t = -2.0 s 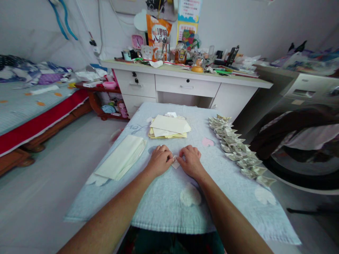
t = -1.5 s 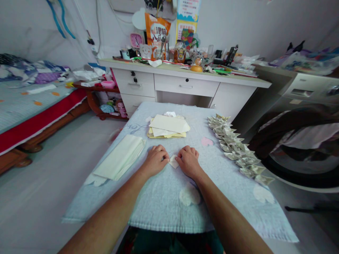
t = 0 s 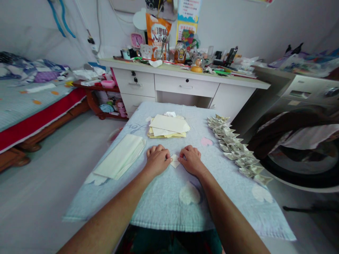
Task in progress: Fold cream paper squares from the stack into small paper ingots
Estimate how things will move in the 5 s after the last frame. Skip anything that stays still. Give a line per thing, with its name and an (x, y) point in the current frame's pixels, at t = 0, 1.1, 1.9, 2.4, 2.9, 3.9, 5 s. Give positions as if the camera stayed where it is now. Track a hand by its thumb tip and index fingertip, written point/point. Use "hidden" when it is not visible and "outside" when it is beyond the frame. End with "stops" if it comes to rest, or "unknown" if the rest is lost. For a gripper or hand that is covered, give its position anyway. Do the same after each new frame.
small folded cream paper: (175, 161) (175, 159) (175, 159) (179, 153) (176, 162) stops
left hand: (171, 160)/(168, 159) (173, 155)/(173, 156) (173, 157)/(170, 158) (174, 157)/(174, 150) (169, 162)/(173, 163) (171, 161)/(169, 165) (173, 162)/(174, 161)

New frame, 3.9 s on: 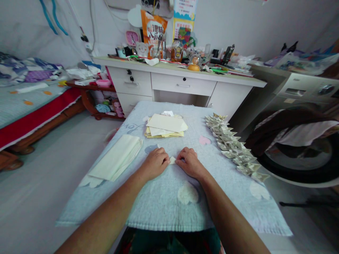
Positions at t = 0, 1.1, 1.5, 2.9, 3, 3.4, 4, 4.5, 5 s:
left hand: (169, 161)/(167, 165) (170, 161)/(172, 161) (169, 161)/(171, 161) (168, 163)/(171, 162) (168, 164)/(171, 162) (167, 164)/(169, 158) (172, 163)/(172, 161) (172, 158)/(171, 159) (172, 158)/(172, 154)

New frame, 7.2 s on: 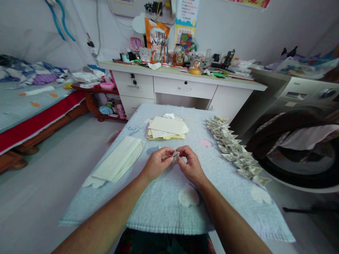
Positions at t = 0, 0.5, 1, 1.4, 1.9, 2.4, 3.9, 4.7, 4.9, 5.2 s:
left hand: (174, 159)/(174, 153) (172, 155)/(173, 150) (175, 161)/(171, 148) (176, 163)/(173, 154) (176, 162)/(175, 159) (178, 162)/(175, 163) (176, 161)/(173, 166) (174, 157)/(172, 153) (175, 159)/(174, 155) (175, 159)/(173, 157)
right hand: (178, 158)/(176, 154) (179, 160)/(172, 154) (177, 158)/(175, 149) (173, 159)/(174, 158) (175, 157)/(177, 159) (174, 158)/(176, 159) (176, 157)/(178, 160) (174, 160)/(178, 165) (175, 161)/(178, 163) (179, 165)/(178, 160)

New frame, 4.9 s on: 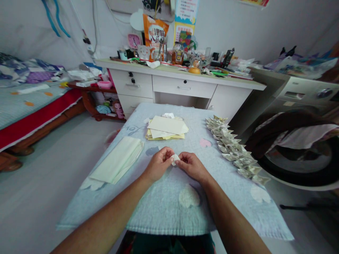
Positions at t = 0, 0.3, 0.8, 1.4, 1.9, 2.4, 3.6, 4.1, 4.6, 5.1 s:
left hand: (175, 159)/(174, 155) (175, 159)/(173, 157) (173, 163)/(176, 164) (175, 166)/(177, 166) (174, 165)/(174, 167) (173, 165)/(174, 168) (172, 163)/(173, 164) (171, 162)/(172, 164) (171, 161)/(172, 163) (174, 161)/(175, 159)

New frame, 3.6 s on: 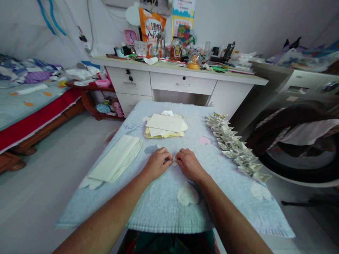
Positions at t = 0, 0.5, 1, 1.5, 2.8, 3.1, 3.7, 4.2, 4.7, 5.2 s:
small folded cream paper: (174, 163) (174, 163) (174, 162) (175, 161) (176, 162) (175, 162) (175, 159) (174, 156) (174, 158) (174, 154)
left hand: (171, 161)/(172, 162) (170, 160)/(171, 162) (170, 159)/(171, 162) (173, 159)/(174, 158) (175, 158)/(173, 159) (174, 159)/(173, 157) (175, 160)/(175, 158) (173, 156)/(174, 152) stops

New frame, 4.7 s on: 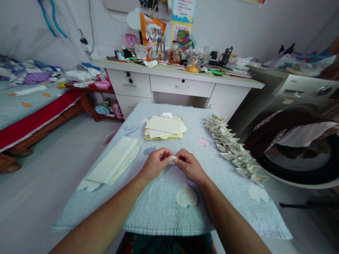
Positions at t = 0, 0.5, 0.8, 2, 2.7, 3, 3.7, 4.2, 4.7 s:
right hand: (174, 160)/(176, 162) (178, 157)/(179, 160) (178, 158)/(179, 161) (176, 159)/(176, 154) (174, 157)/(176, 159) (173, 157)/(175, 158) (173, 158)/(176, 160) (169, 162)/(173, 160) (168, 163)/(172, 166)

